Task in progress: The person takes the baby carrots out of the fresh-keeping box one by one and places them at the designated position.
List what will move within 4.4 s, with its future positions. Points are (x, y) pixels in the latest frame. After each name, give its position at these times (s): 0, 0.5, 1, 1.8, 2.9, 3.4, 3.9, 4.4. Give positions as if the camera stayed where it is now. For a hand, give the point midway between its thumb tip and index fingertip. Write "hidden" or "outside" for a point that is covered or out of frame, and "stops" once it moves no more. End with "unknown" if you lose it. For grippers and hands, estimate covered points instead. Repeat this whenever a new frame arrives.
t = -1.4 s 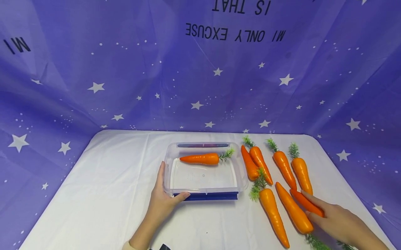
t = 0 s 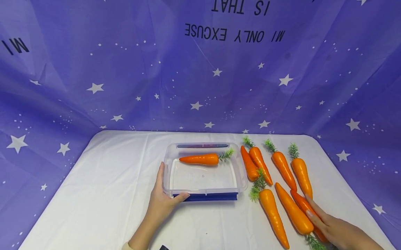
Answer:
right hand: (306, 208) (288, 177) (232, 156) (198, 160) (187, 158) (189, 162) (190, 163) (189, 166)

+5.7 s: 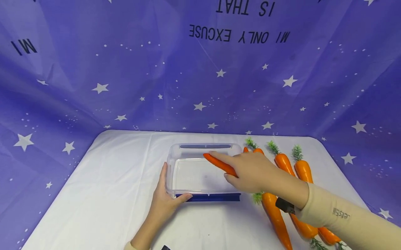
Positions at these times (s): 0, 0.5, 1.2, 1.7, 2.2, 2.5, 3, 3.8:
dark orange toy carrot with green top: (229, 169) (279, 175) (337, 203) (340, 207) (339, 213) (337, 214) stops
right hand: (215, 165) (265, 169) (321, 194) (326, 200) (326, 208) (324, 208) stops

